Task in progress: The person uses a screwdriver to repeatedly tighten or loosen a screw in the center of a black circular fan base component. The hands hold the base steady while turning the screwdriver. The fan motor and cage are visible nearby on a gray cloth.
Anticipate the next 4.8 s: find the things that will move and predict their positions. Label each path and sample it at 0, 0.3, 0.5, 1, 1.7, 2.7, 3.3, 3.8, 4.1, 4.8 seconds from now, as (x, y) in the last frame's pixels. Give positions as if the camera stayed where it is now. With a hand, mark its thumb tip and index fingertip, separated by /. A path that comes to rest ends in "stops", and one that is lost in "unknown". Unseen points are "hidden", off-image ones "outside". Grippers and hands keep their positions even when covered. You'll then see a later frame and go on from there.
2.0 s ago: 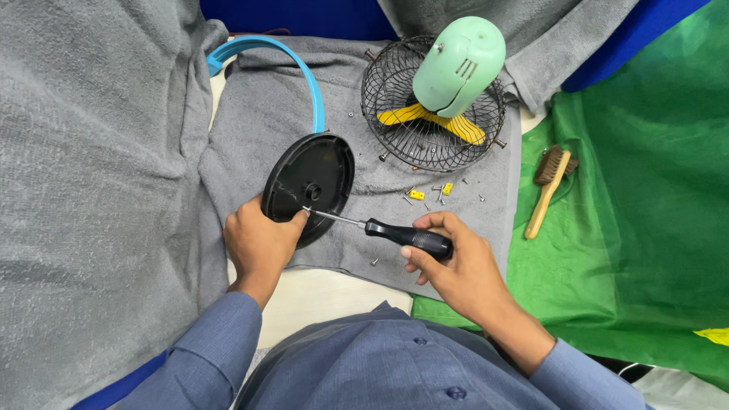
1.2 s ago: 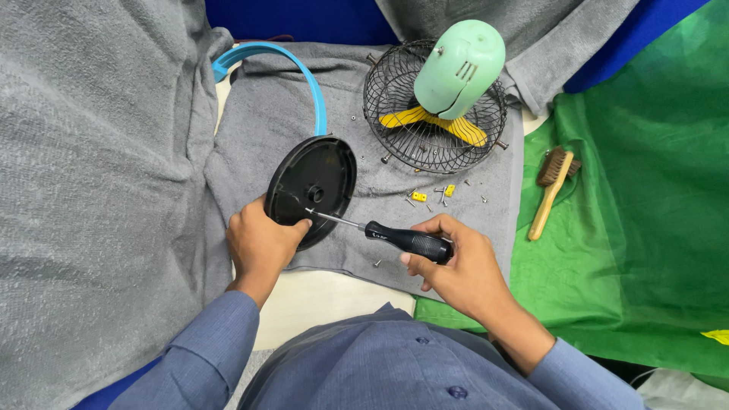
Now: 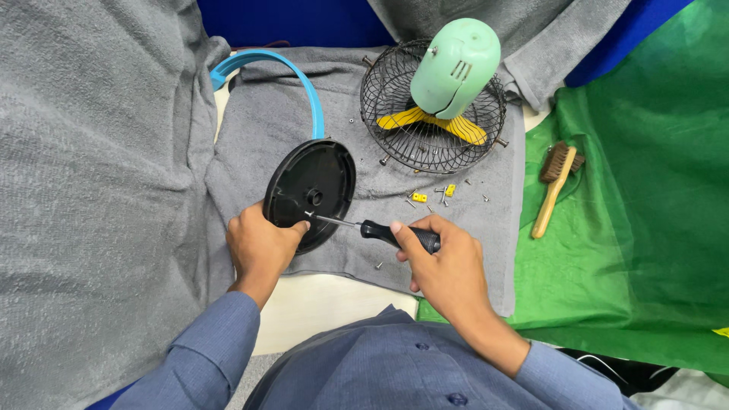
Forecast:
black-handled screwdriver: (379, 231) (382, 232) (381, 236) (374, 246) (382, 243) (381, 245) (378, 236) (381, 240) stops
left hand: (305, 224)/(285, 209) (302, 225)/(286, 213) (302, 219)/(287, 215) (302, 218)/(284, 212) (306, 220)/(269, 208) (309, 218)/(286, 188) (300, 214)/(285, 191) (303, 224)/(287, 208) stops
right hand: (397, 230)/(403, 242) (401, 251)/(419, 226) (403, 260)/(413, 234) (396, 245)/(392, 278) (403, 265)/(411, 257) (405, 272)/(410, 252) (404, 266)/(417, 239) (403, 259)/(409, 239) (407, 251)/(406, 264) (408, 262)/(414, 247)

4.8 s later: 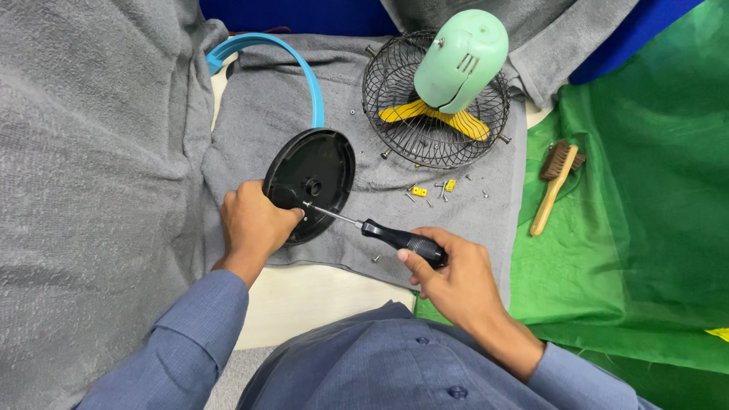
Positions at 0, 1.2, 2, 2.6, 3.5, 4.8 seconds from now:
right hand: (403, 255)/(410, 240) (406, 236)/(408, 253) (402, 229)/(389, 259) (397, 238)/(409, 260) (397, 223)/(393, 245) (387, 250)/(406, 250)

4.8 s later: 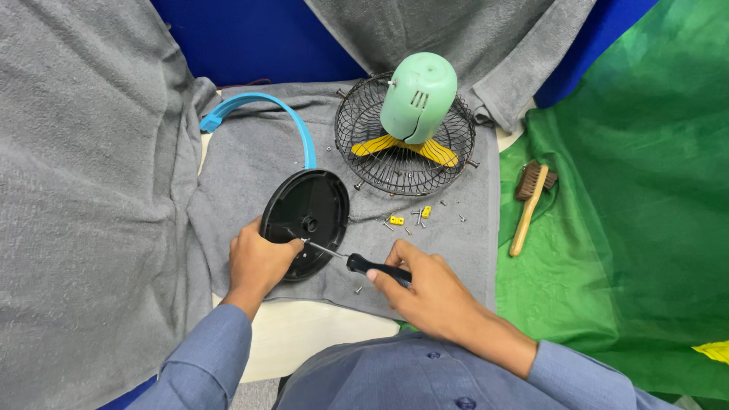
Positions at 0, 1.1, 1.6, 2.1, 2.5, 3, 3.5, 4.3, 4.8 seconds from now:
black-handled screwdriver: (362, 265) (371, 254) (374, 253) (374, 253) (376, 253) (371, 251) (367, 247) (366, 245) (369, 252)
right hand: (370, 276)/(389, 274) (384, 273)/(396, 254) (391, 266)/(402, 262) (404, 277)/(419, 244) (402, 279)/(412, 252) (390, 273)/(404, 253) (394, 236)/(391, 271) (389, 234)/(393, 261) (394, 277)/(391, 251)

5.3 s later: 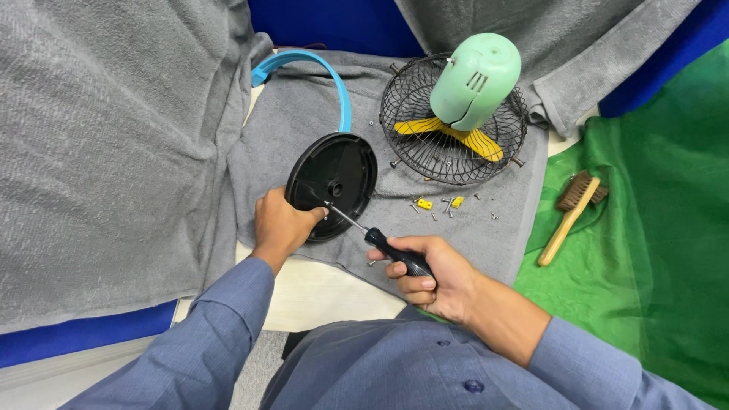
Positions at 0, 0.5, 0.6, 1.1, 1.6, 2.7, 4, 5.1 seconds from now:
right hand: (388, 250)/(377, 258) (389, 248)/(393, 235) (387, 249)/(384, 259) (399, 253)/(402, 235) (397, 245)/(398, 246) (398, 247)/(400, 227) (396, 238)/(391, 252) (394, 261)/(403, 239)

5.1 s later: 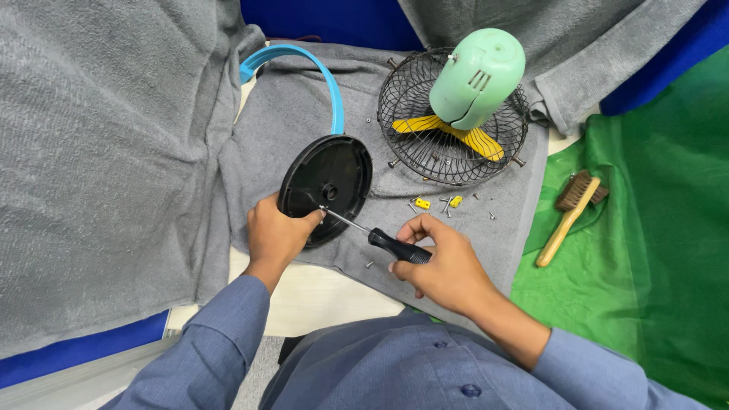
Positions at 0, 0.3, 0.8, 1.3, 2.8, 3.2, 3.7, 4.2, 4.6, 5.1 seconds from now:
right hand: (396, 268)/(404, 245) (391, 256)/(392, 246) (396, 265)/(400, 245) (396, 248)/(389, 253) (395, 246)/(384, 261) (396, 262)/(398, 237) (399, 250)/(396, 254) (394, 253)/(400, 244) (396, 265)/(406, 243) (399, 241)/(393, 257)

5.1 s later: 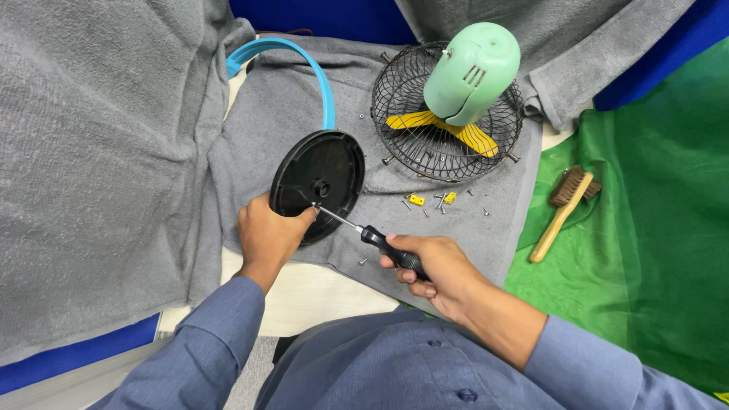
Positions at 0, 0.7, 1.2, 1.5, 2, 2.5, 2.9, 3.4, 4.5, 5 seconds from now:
left hand: (314, 210)/(299, 199) (313, 211)/(298, 200) (315, 212)/(269, 152) (323, 218)/(326, 204) (318, 211)/(318, 204) stops
right hand: (393, 239)/(388, 255) (386, 251)/(388, 253) (396, 250)/(395, 251) (389, 253)/(397, 252) (390, 260)/(400, 242) (390, 254)/(403, 231) (388, 236)/(385, 250) (382, 265)/(400, 238) (393, 264)/(389, 231) (392, 238)/(384, 249)

